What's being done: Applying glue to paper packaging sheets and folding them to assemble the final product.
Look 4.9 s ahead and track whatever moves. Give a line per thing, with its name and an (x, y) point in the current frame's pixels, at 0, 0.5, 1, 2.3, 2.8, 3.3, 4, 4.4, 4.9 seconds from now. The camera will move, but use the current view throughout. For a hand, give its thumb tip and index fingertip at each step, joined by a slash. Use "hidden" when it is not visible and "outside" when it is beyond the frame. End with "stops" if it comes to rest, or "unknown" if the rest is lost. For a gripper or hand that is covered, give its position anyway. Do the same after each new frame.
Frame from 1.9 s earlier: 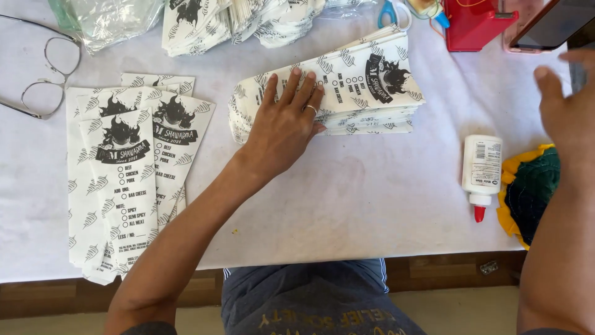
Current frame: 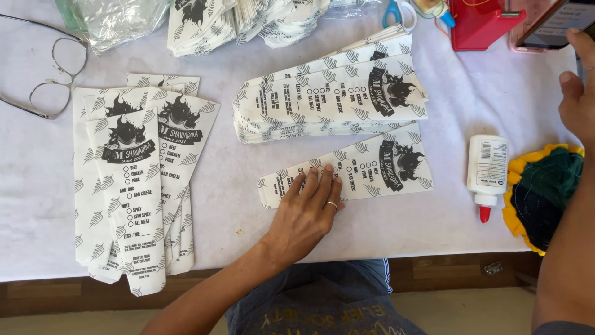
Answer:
white glue bottle with red tip: (487, 170) (487, 170) (487, 170) (505, 193) (523, 205) (505, 199) (503, 198) stops
left hand: (343, 198)/(338, 178) (342, 200)/(343, 177) (346, 201)/(346, 183) (330, 191)/(341, 181) (337, 180)/(324, 185) (340, 201)/(326, 195) (326, 199)/(325, 190) (324, 190)/(312, 194) (337, 202)/(325, 194)

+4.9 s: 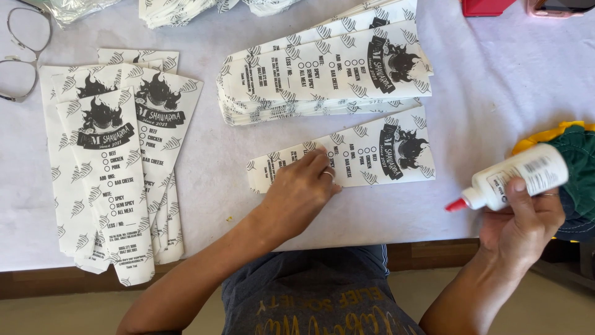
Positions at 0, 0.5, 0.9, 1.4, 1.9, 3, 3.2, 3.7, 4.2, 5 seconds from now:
white glue bottle with red tip: (513, 178) (488, 171) (487, 171) (527, 177) (525, 182) (469, 158) (469, 158) (500, 160) (466, 181) (490, 179)
printed shawarma paper sleeve: (342, 157) (374, 196) (332, 162) (330, 165) (331, 164) (333, 154) (332, 156) (333, 152) (333, 161) (339, 160)
left hand: (337, 186)/(324, 179) (346, 184)/(342, 187) (338, 173)/(334, 161) (336, 186)/(335, 169) (326, 181)/(338, 169) (334, 167)/(322, 175) (340, 172)/(320, 177) (327, 169)/(325, 174) (339, 164)/(324, 164) (334, 149)/(328, 152)
right hand: (515, 180)/(527, 166) (488, 167)/(517, 148) (490, 166)/(513, 151) (531, 184)/(543, 151) (528, 187)/(535, 159) (538, 46)/(586, 3) (522, 73)/(550, 79) (486, 169)/(501, 151) (459, 192)/(492, 174) (483, 188)/(519, 168)

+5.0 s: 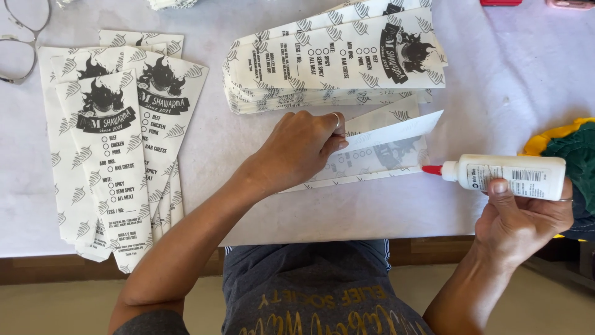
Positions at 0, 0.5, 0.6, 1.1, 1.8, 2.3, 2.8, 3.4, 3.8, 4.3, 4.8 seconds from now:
white glue bottle with red tip: (503, 175) (378, 183) (353, 183) (422, 164) (497, 166) (497, 166) (497, 166) (497, 166) (493, 161) (522, 169) (533, 177)
printed shawarma paper sleeve: (348, 152) (344, 150) (345, 148) (344, 145) (337, 152) (337, 154) (334, 158) (38, 173) (105, 148) (112, 151) (112, 151)
printed shawarma paper sleeve: (336, 61) (336, 61) (336, 61) (336, 61) (336, 61) (336, 61) (341, 61) (355, 136) (350, 154) stops
left hand: (343, 140)/(336, 143) (340, 126)/(335, 134) (339, 121)/(336, 130) (329, 158)/(336, 156) (294, 222)/(299, 180) (341, 171)/(307, 131) (330, 182)/(294, 145) outside (152, 159)/(120, 146) (311, 184)/(320, 168) (318, 182)/(324, 162)
right hand: (496, 184)/(534, 165) (372, 194)/(398, 176) (349, 194)/(372, 178) (417, 174)/(437, 160) (366, 214)/(399, 166) (397, 118)/(420, 82) (394, 84)/(374, 69) (391, 158)/(376, 147) (486, 167)/(514, 149) (513, 171)/(531, 150) (533, 173)/(566, 140)

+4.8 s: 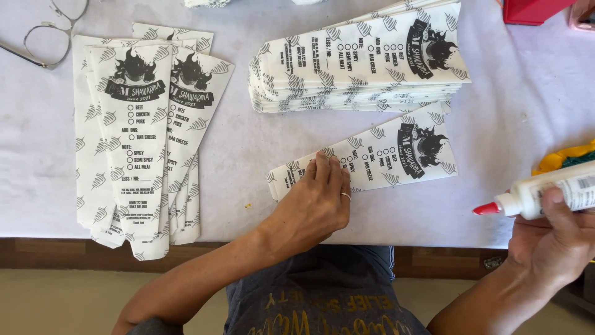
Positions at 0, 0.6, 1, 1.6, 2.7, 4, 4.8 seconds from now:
white glue bottle with red tip: (553, 194) (560, 153) stops
printed shawarma paper sleeve: (365, 158) (375, 153) (380, 98) (364, 62) (356, 59) hidden hidden
stack of printed paper sleeves: (358, 65) (358, 65) (358, 65) (364, 77) (359, 62) (368, 51) (362, 17)
left hand: (336, 184)/(343, 165) (334, 184)/(337, 144) (331, 92)/(352, 79) (343, 91)/(331, 46) (325, 83)/(327, 64) (328, 68)/(316, 53) (316, 41)/(297, 51)
right hand: (551, 190)/(585, 159) (416, 159)/(431, 123) (414, 79)/(410, 48) (375, 77)/(375, 32) (402, 71)/(393, 72) (363, 130)/(361, 104) (363, 127)/(373, 88)

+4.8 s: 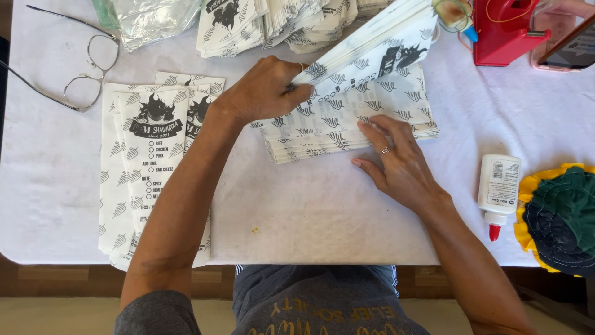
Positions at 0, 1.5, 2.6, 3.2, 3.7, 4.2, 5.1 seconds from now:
stack of printed paper sleeves: (349, 67) (386, 69) (367, 79) (359, 80) (358, 87) (374, 98) (327, 112)
printed shawarma paper sleeve: hidden hidden (366, 123) (373, 123) (379, 129) (495, 137) (415, 106)
left hand: (310, 87)/(294, 95) (308, 62)/(315, 53) (322, 124)/(350, 78) (335, 118)/(350, 72) (339, 123)/(343, 61) (319, 107)/(339, 77) (415, 171)/(394, 107)
right hand: (354, 159)/(360, 126) (403, 114)/(417, 98) (427, 108)/(464, 87) (422, 110)/(453, 96) (431, 110)/(464, 90) (558, 127)/(592, 90) (465, 125)/(477, 89)

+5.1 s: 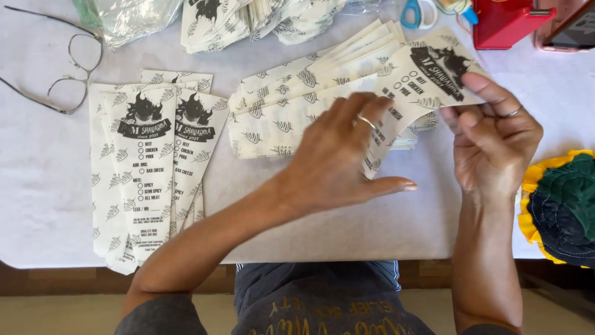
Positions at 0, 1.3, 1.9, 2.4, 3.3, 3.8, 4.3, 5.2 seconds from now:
white glue bottle with red tip: hidden (529, 237) (516, 245) (487, 250) (498, 248) (479, 244) (478, 239) (415, 235)
printed shawarma paper sleeve: (411, 98) (348, 194) (349, 198) stops
left hand: (408, 168)/(386, 100) (350, 220)/(350, 198) (342, 220)/(351, 206) (340, 218)/(347, 207) (348, 216)/(338, 201) (343, 193)/(339, 192) (341, 188)/(341, 191) (341, 183)/(337, 193)
right hand: (464, 117)/(476, 77) (529, 245)/(558, 218) (508, 255)/(528, 236) (482, 261)/(498, 248) (491, 257)/(508, 248) (470, 251)/(503, 235) (469, 243)/(492, 245) (411, 245)/(432, 229)

